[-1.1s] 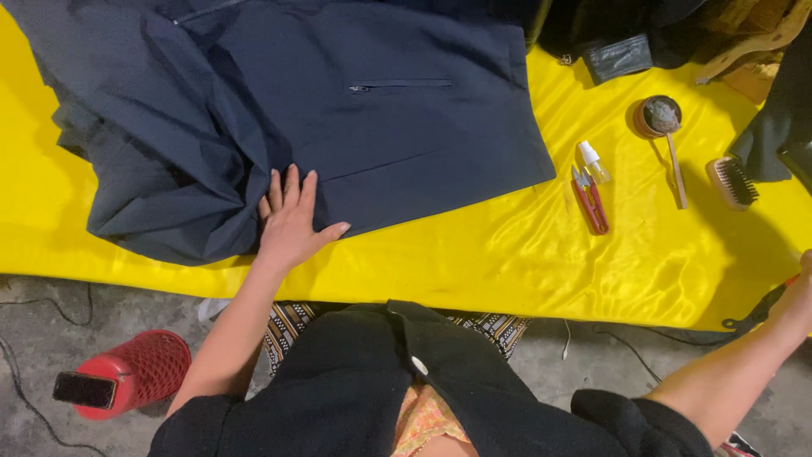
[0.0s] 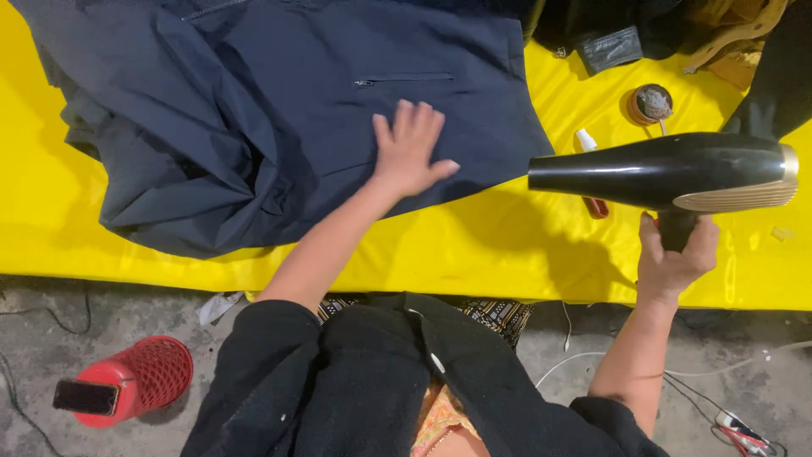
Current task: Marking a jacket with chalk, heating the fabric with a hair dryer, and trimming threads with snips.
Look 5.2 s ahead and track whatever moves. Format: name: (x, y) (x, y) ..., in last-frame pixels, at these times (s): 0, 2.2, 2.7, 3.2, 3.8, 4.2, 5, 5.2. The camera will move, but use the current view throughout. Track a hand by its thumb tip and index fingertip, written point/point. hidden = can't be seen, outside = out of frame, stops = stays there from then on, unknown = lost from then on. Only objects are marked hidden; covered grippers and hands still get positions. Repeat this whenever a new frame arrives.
navy blue jacket: (304, 114) (315, 124) (345, 139) (355, 122) (362, 124) (370, 129) (376, 141) (371, 139)
black hair dryer: (672, 175) hidden hidden (790, 168) (790, 168) (790, 168) hidden hidden
small clear spray bottle with white cap: (586, 141) (586, 141) (586, 141) (586, 141) (642, 146) (644, 158) stops
left hand: (453, 165)/(438, 114) (489, 188)/(485, 190) (526, 204)/(525, 204) (511, 135)/(514, 147) (556, 144)/(555, 149) (465, 189)/(475, 179) (295, 228)/(300, 217) (314, 245)/(301, 241)

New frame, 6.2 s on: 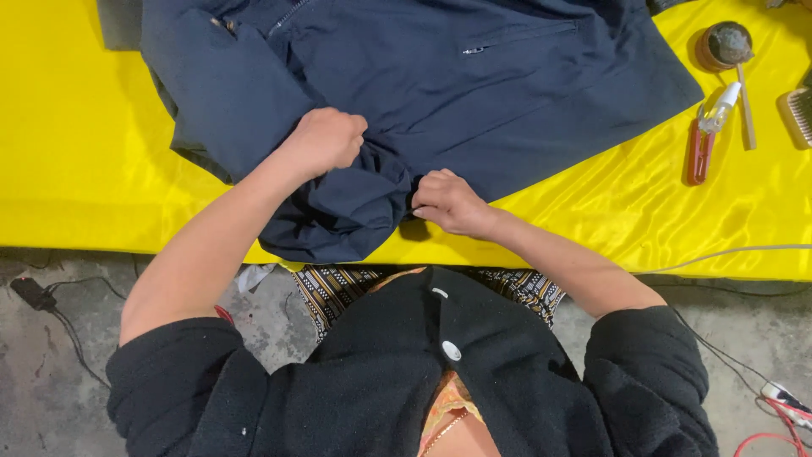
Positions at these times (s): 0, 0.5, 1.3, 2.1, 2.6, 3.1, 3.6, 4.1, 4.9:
wooden stick dauber with gray head: (742, 93) (742, 93) (742, 93) (745, 48) (717, 15) (524, 129) (456, 155) (489, 173) (490, 138)
left hand: (359, 138)/(358, 137) (408, 177)/(413, 161) (404, 232)/(431, 200) (405, 230)/(431, 200) (409, 220)/(433, 196) (411, 222)/(419, 214) (406, 225)/(409, 218) (410, 232)/(413, 215) (415, 228)/(412, 215)
right hand: (410, 210)/(412, 211) (423, 174)/(423, 161) (748, 47)/(767, 23) (737, 67)/(736, 30) (723, 26)/(705, 7) (513, 151)/(496, 127) (461, 171)/(444, 149) (497, 177)/(473, 160) (492, 138)/(473, 126)

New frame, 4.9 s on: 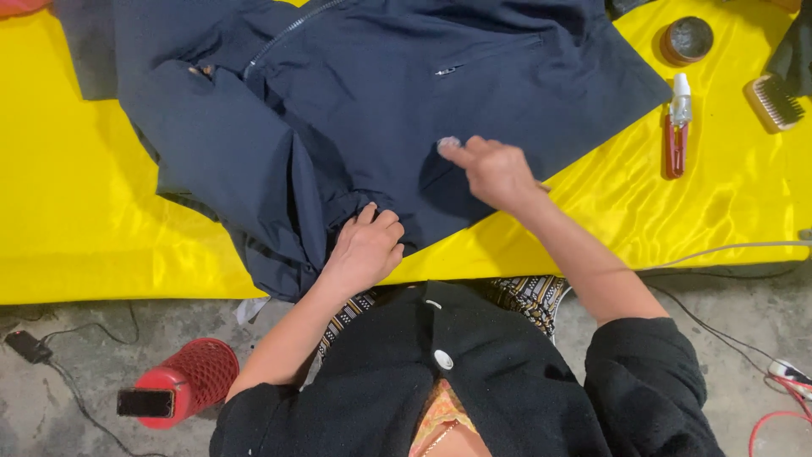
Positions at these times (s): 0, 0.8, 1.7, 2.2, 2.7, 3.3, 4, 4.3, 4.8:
wooden stick dauber with gray head: (466, 156) (411, 163) (422, 214) (496, 143) (561, 114) (526, 93) (448, 197) (502, 151) (713, 31)
left hand: (404, 247)/(401, 234) (404, 245)/(399, 231) (394, 241)/(396, 235) (395, 241)/(398, 232) (409, 240)/(410, 221) (408, 238)/(403, 213) stops
right hand: (471, 152)/(451, 143) (413, 161)/(389, 153) (429, 213)/(410, 211) (491, 152)/(475, 142) (560, 131)/(544, 105) (528, 101)/(515, 79) (457, 195)/(438, 184) (501, 158)/(482, 143) (711, 36)/(711, 14)

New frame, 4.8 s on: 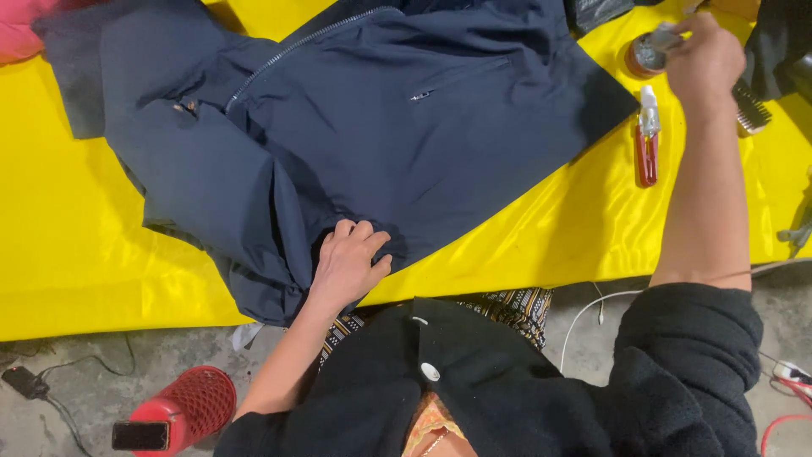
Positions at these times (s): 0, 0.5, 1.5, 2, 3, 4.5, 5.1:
small clear spray bottle with white cap: (648, 110) (648, 110) (648, 110) (648, 110) (648, 110) (438, 164) (395, 197)
wooden stick dauber with gray head: (676, 44) (660, 56) (426, 181) (451, 138) (671, 59) (671, 90) (671, 90)
left hand: (392, 253)/(388, 236) (392, 252)/(388, 235) (391, 258)/(391, 240) (391, 257)/(389, 239) (394, 252)/(387, 226) (394, 258)/(392, 230) (399, 271)/(404, 244)
right hand: (675, 49)/(672, 29) (663, 58)/(659, 41) (428, 190)/(411, 185) (449, 153)/(428, 143) (667, 59)/(671, 38) (424, 179)/(418, 151) (389, 210)/(388, 192)

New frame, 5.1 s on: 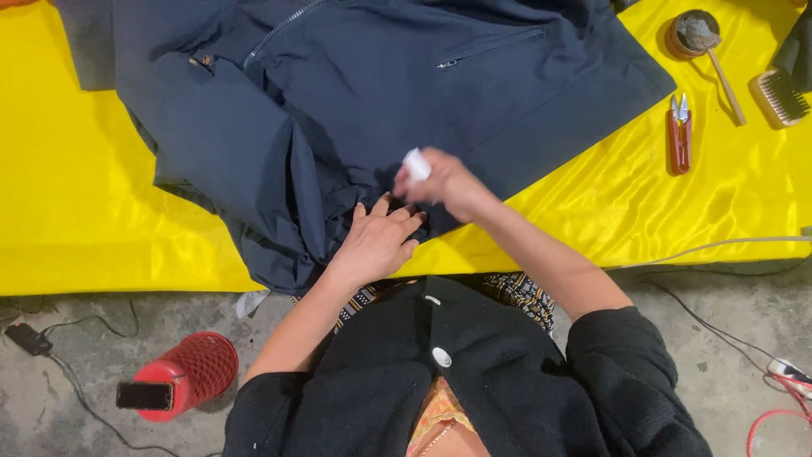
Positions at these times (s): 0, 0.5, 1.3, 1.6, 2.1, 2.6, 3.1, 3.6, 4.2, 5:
small clear spray bottle with white cap: (417, 168) (518, 120) (521, 102) (584, 87) (566, 96) (513, 103) (531, 88) (499, 108) (484, 127) (467, 146)
left hand: (415, 246)/(421, 219) (432, 257)/(430, 210) (434, 267)/(439, 208) (432, 268)/(438, 209) (432, 267)/(437, 209) (392, 195)/(393, 174) (366, 179)/(364, 164) (378, 193)/(363, 167) (381, 195)/(386, 177) (383, 179)/(382, 164)
right hand: (409, 182)/(409, 163) (505, 126)/(501, 96) (502, 108)/(507, 96) (559, 84)/(570, 76) (551, 101)/(550, 79) (499, 106)/(501, 86) (512, 98)/(521, 76) (487, 111)/(489, 90) (473, 136)/(475, 108) (462, 155)/(451, 128)

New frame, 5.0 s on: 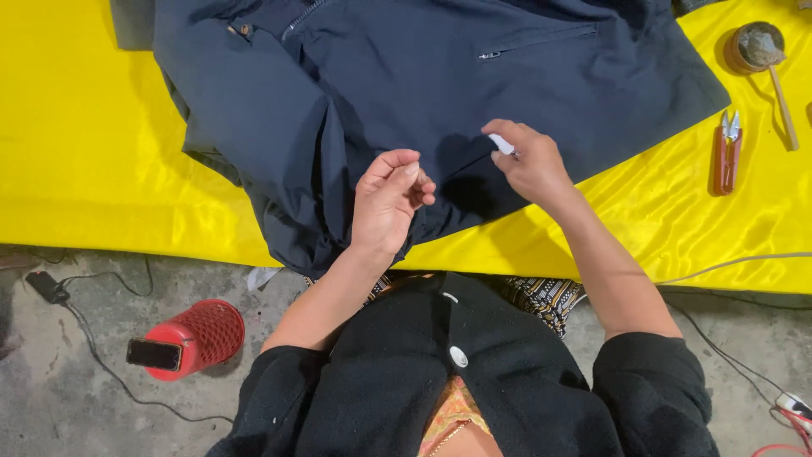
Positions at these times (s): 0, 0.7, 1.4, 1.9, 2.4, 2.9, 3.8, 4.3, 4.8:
red thread snips: (727, 156) (727, 156) (727, 156) (727, 156) (727, 156) (727, 156) (722, 145) (719, 139) (472, 168)
small clear spray bottle with white cap: (504, 145) (469, 161) (491, 142) (765, 70) (780, 98) stops
left hand: (414, 170)/(415, 155) (430, 167)/(428, 151) (461, 241)/(471, 192) (443, 241)/(447, 194) (444, 236)/(460, 198) (386, 210)/(370, 172) (363, 199)/(353, 184) (410, 203)/(404, 196) (408, 201)/(403, 205)
right hand: (495, 152)/(487, 123) (441, 176)/(447, 155) (474, 147)/(472, 140) (738, 63)/(759, 57) (594, 118)/(600, 91) (431, 164)/(426, 128) (679, 120)/(716, 111) (709, 139)/(720, 149) (469, 179)/(473, 157)

